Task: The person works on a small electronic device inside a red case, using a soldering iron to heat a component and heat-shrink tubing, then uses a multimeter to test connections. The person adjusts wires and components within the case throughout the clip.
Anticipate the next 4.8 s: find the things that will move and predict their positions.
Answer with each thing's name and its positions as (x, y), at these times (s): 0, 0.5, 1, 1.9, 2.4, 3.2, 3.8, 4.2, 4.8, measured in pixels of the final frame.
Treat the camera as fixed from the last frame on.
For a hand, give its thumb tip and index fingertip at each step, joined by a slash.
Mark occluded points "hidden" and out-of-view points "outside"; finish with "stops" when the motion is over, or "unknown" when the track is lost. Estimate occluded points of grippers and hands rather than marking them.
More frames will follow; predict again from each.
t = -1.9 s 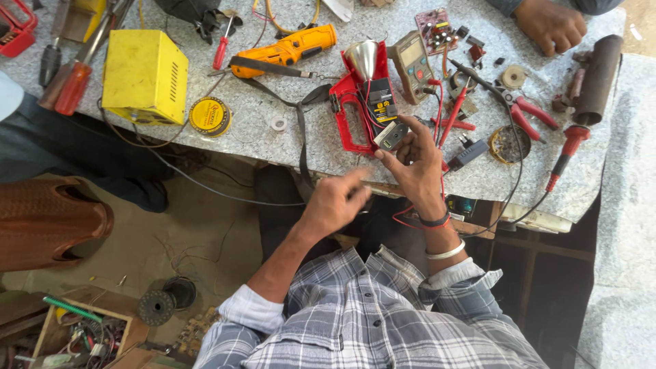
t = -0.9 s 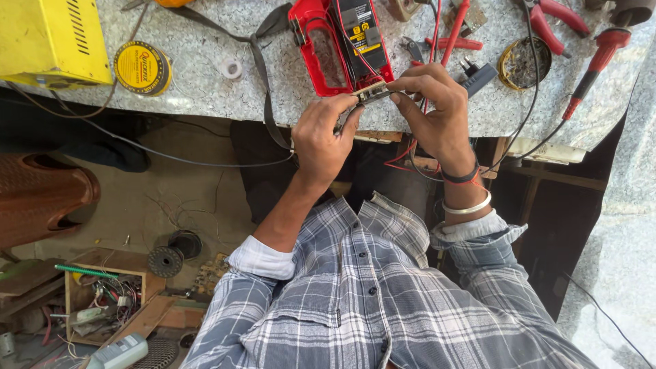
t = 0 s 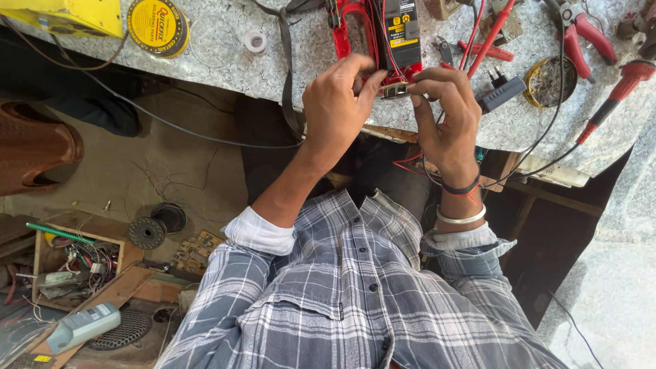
right hand: (414, 92)/(417, 87) (419, 90)/(424, 85) (425, 86)/(432, 86) (425, 81)/(423, 78) (419, 86)/(419, 85) (407, 90)/(415, 83) (379, 100)/(391, 74) (382, 98)/(399, 74) (400, 90)/(418, 72)

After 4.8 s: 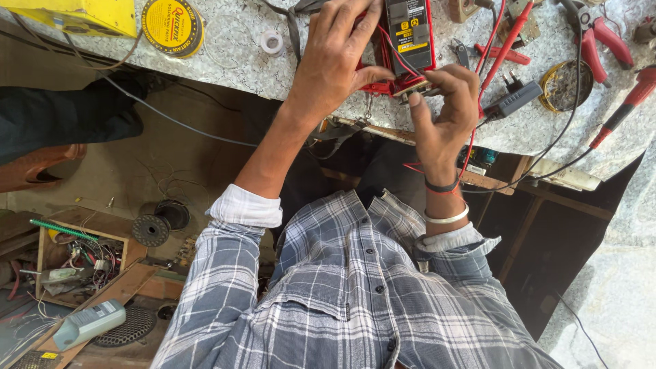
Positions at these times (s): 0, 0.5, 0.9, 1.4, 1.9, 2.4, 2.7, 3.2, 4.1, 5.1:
red torch case with battery: (395, 43) (403, 47) (403, 49) (405, 53) (408, 58) (410, 65) (411, 65) (411, 59) stops
left hand: (389, 72)/(377, 2) (389, 47)/(389, 31) (387, 45)/(393, 25) (389, 45)/(388, 35) (387, 50)/(391, 43) (393, 58)/(399, 46) (395, 67)/(399, 58) (395, 93)/(397, 73) (388, 85)/(398, 69) (391, 88)/(398, 70)
right hand: (411, 93)/(429, 75) (414, 103)/(429, 87) (416, 100)/(434, 82) (398, 103)/(438, 84) (405, 101)/(442, 86) (421, 97)/(445, 77) (423, 95)/(441, 78) (417, 92)/(432, 73) (412, 97)/(441, 78) (415, 105)/(426, 96)

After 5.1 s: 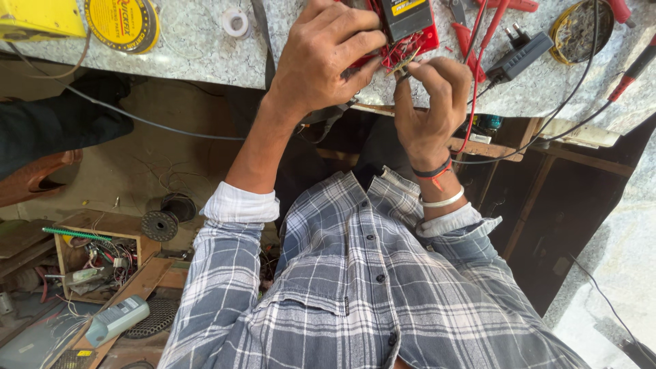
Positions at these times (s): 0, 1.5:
small circuit board with black socket panel: (405, 70) (403, 53)
right hand: (404, 76)/(414, 66) (410, 67)/(429, 39)

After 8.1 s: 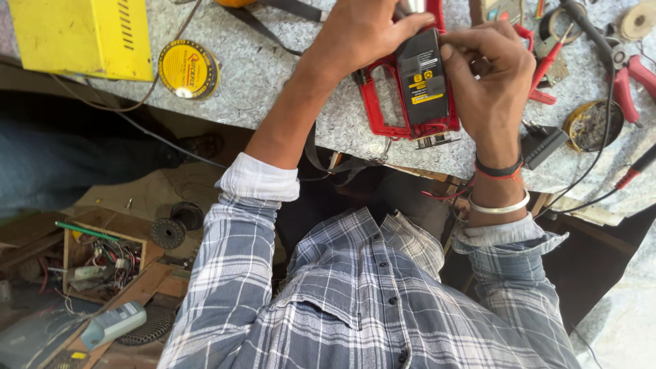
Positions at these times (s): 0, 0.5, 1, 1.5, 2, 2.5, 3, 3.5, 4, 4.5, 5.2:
red torch case with battery: (410, 80) (420, 95) (430, 111) (424, 119) (430, 129) (426, 130) (423, 132) (419, 133) (423, 134) (426, 130) (416, 96)
right hand: (450, 51)/(451, 42) (436, 146)/(471, 118) (419, 146)/(472, 129) (425, 151)/(457, 134) (458, 136)/(467, 136) (457, 140)/(459, 139) (453, 138)/(458, 136) (461, 135)/(461, 138) (478, 134)/(468, 144) (468, 143)/(467, 142) (463, 148)/(473, 147)

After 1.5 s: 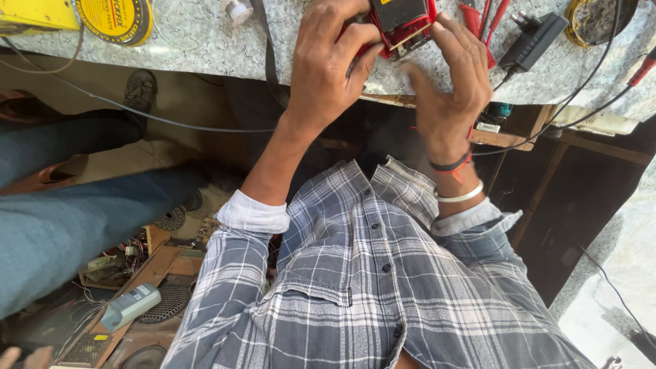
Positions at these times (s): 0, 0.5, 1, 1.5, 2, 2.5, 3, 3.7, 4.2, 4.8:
small circuit board with black socket panel: (410, 43) (419, 36) (414, 36) (411, 38) (410, 37) (410, 39) (411, 39) (417, 57) (428, 90) (434, 88)
red torch case with battery: (395, 16) (402, 27) (399, 31) (395, 33) (392, 36) (396, 35) (399, 30) outside (387, 9) (395, 7)
left hand: (385, 45)/(373, 37) (388, 44)/(382, 43) (390, 53)/(383, 48) (386, 46)/(384, 41) (400, 57)/(388, 44) (400, 55)/(387, 44) (396, 56)/(390, 43) (404, 69)/(395, 51) (404, 89)/(402, 71) (405, 80)/(407, 68)
right hand: (403, 60)/(434, 27) (437, 33)/(447, 29) (436, 36)/(438, 33) (432, 35)/(437, 31) (441, 33)/(442, 37) (461, 30)/(451, 43) (449, 40)/(448, 36) (445, 47)/(454, 40) (457, 61)/(464, 51) (446, 61)/(466, 51)

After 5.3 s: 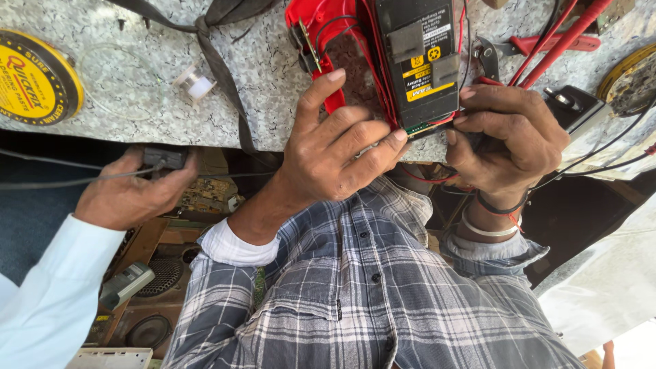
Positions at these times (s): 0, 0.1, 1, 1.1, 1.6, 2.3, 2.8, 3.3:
small circuit board with black socket panel: (429, 127) (429, 125) (426, 90) (426, 87) (428, 74) (421, 62) (421, 62) (400, 84)
red torch case with battery: (394, 59) (392, 61) (406, 74) (406, 70) (400, 76) (387, 48) (382, 44) (377, 40)
left hand: (399, 141)/(402, 138) (402, 141)/(401, 138) (400, 126)/(398, 120) (403, 121)/(397, 118) (382, 91)/(345, 56) outside/(320, 21) unknown
right hand: (445, 121)/(467, 118) (445, 120)/(467, 117) (441, 114)/(467, 102) (443, 114)/(462, 103) (444, 107)/(471, 85) unknown

